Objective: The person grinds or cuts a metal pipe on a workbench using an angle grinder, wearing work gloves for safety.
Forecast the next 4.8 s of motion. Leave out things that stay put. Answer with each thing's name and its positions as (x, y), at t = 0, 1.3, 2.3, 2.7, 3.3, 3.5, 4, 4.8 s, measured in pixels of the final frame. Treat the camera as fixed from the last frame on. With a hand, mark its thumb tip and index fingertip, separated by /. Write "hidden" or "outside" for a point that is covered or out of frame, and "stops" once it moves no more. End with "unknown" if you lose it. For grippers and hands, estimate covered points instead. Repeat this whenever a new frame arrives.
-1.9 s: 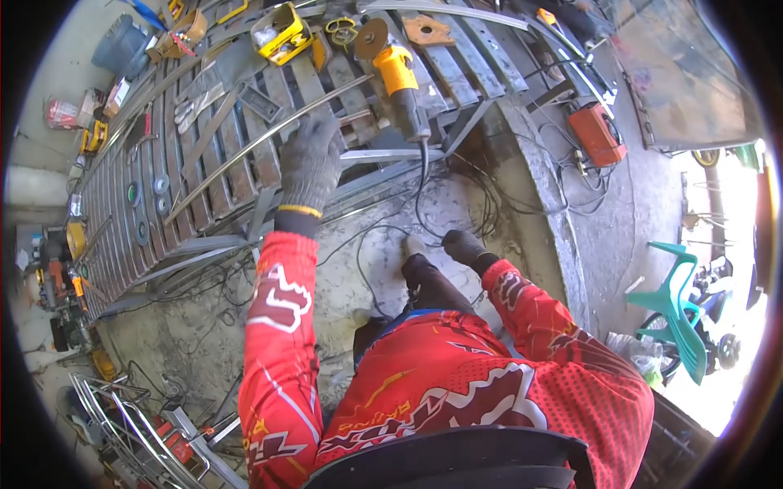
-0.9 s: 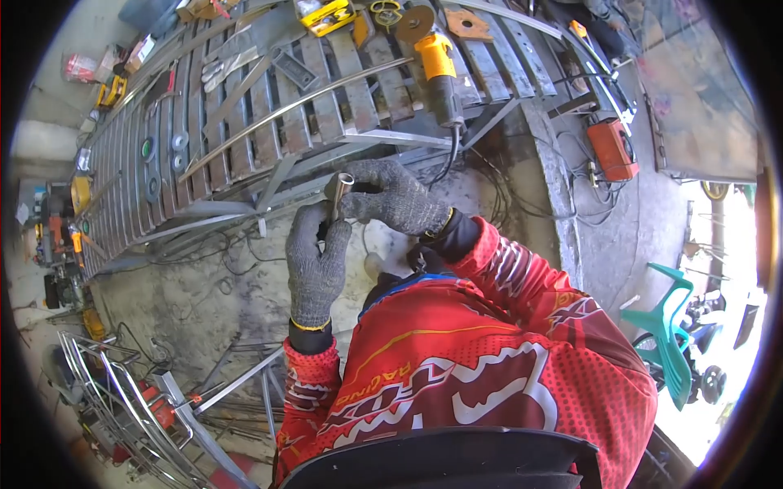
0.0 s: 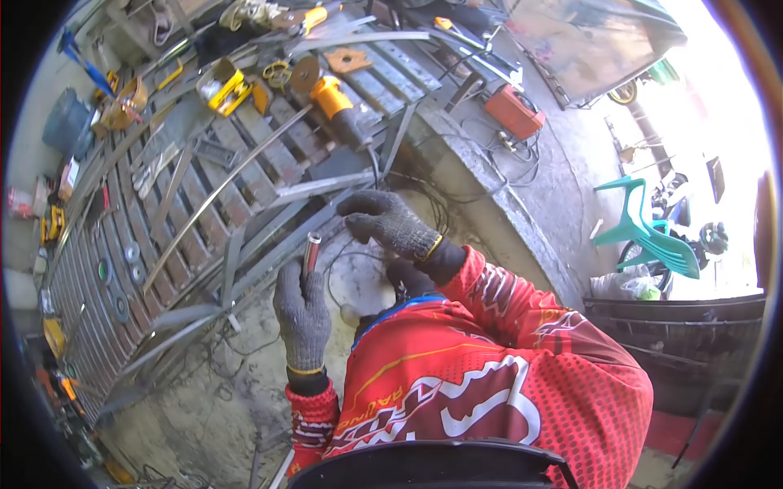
short metal pipe: (311, 257) (394, 89) (404, 88) stops
orange and black angle grinder: (334, 101) (513, 146) (523, 163) (524, 139) (522, 119) (516, 97) (504, 92) (513, 109)
left hand: (313, 272)/(305, 265) (392, 94)/(389, 86) (401, 94)/(395, 87) (399, 93)/(397, 85) (495, 118)/(476, 94) (525, 144)/(513, 127) (520, 129)/(503, 122) (525, 138)/(511, 130)
right hand: (347, 224)/(338, 216) (503, 151)/(507, 138) (511, 169)/(522, 155) (517, 145)/(520, 131) (515, 125)/(517, 114) (511, 98)/(517, 90) (519, 80)/(511, 75) (526, 106)/(510, 107)

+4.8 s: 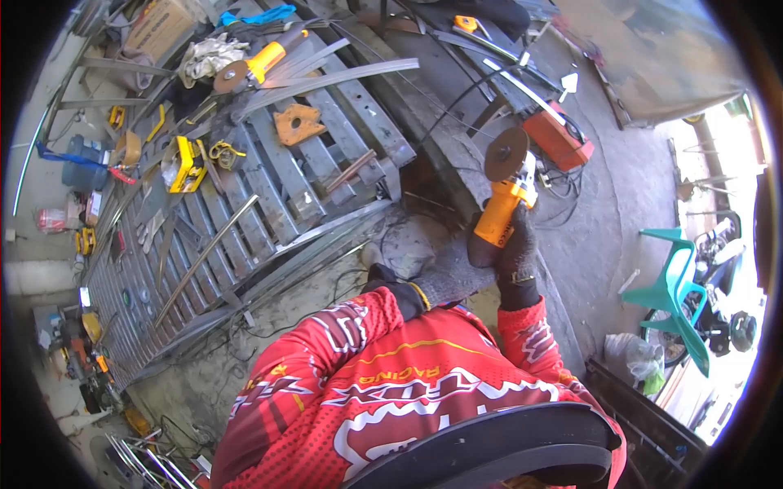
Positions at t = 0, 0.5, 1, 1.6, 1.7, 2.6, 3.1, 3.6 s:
short metal pipe: (350, 171) (350, 171) (350, 171) (357, 163) (359, 162) (364, 163) stops
orange and black angle grinder: (503, 208) (506, 205) (512, 205) (483, 223) (476, 223) (439, 206) (419, 187) (418, 184)
left hand: (497, 269)/(488, 243) (503, 266)/(490, 236) (452, 240)/(448, 233) (358, 165)/(352, 155) (357, 165)/(352, 155) (363, 169)/(355, 161) (363, 166)/(360, 157) (367, 174)/(364, 152)
right hand: (524, 207)/(505, 195) (521, 209)/(506, 190) (501, 210)/(516, 181) (467, 232)/(491, 191) (460, 231)/(486, 191) (422, 223)/(446, 174) (408, 202)/(421, 155) (406, 200)/(421, 154)

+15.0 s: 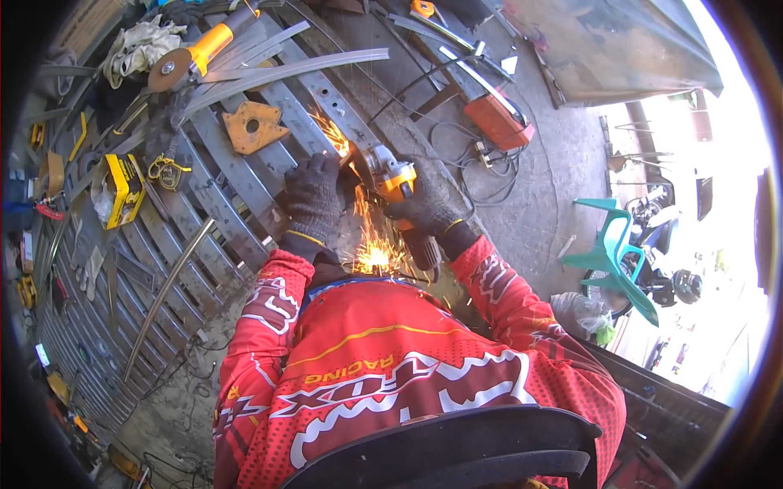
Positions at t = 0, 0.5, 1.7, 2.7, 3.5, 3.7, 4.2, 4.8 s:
short metal pipe: (343, 160) (343, 161) (413, 205) (424, 216) (423, 207) (421, 202) stops
orange and black angle grinder: (399, 191) (400, 194) (453, 240) (479, 241) (470, 238) stops
left hand: (335, 183)/(333, 160) (336, 183)/(334, 161) (406, 212)/(406, 198) (422, 215)/(421, 213) (426, 212)/(418, 204) (418, 212)/(414, 208) stops
right hand: (390, 212)/(398, 165) (393, 217)/(402, 162) (444, 257)/(454, 205) (471, 257)/(470, 214) (466, 255)/(460, 214) (465, 255)/(459, 214) (461, 254)/(450, 225) (462, 252)/(453, 224)

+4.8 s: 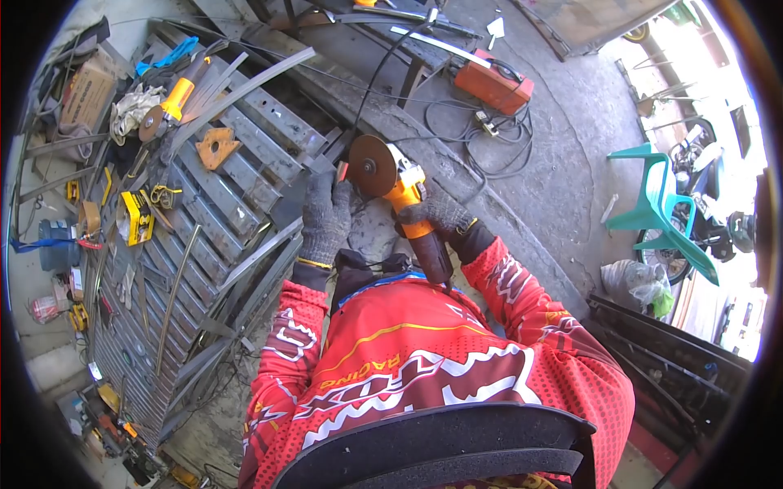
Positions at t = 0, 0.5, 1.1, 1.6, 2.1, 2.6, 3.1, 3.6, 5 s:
left hand: (345, 185)/(336, 177) (349, 187)/(338, 183) (343, 186)/(337, 184) (347, 185)/(342, 182) (355, 175)/(338, 176) (333, 180)/(343, 187) (348, 178)/(349, 188) (335, 179)/(337, 183) (347, 189)/(340, 178)
right hand: (400, 215)/(393, 188) (400, 221)/(396, 174) (400, 223)/(397, 181) (400, 223)/(394, 181) (403, 221)/(399, 176) stops

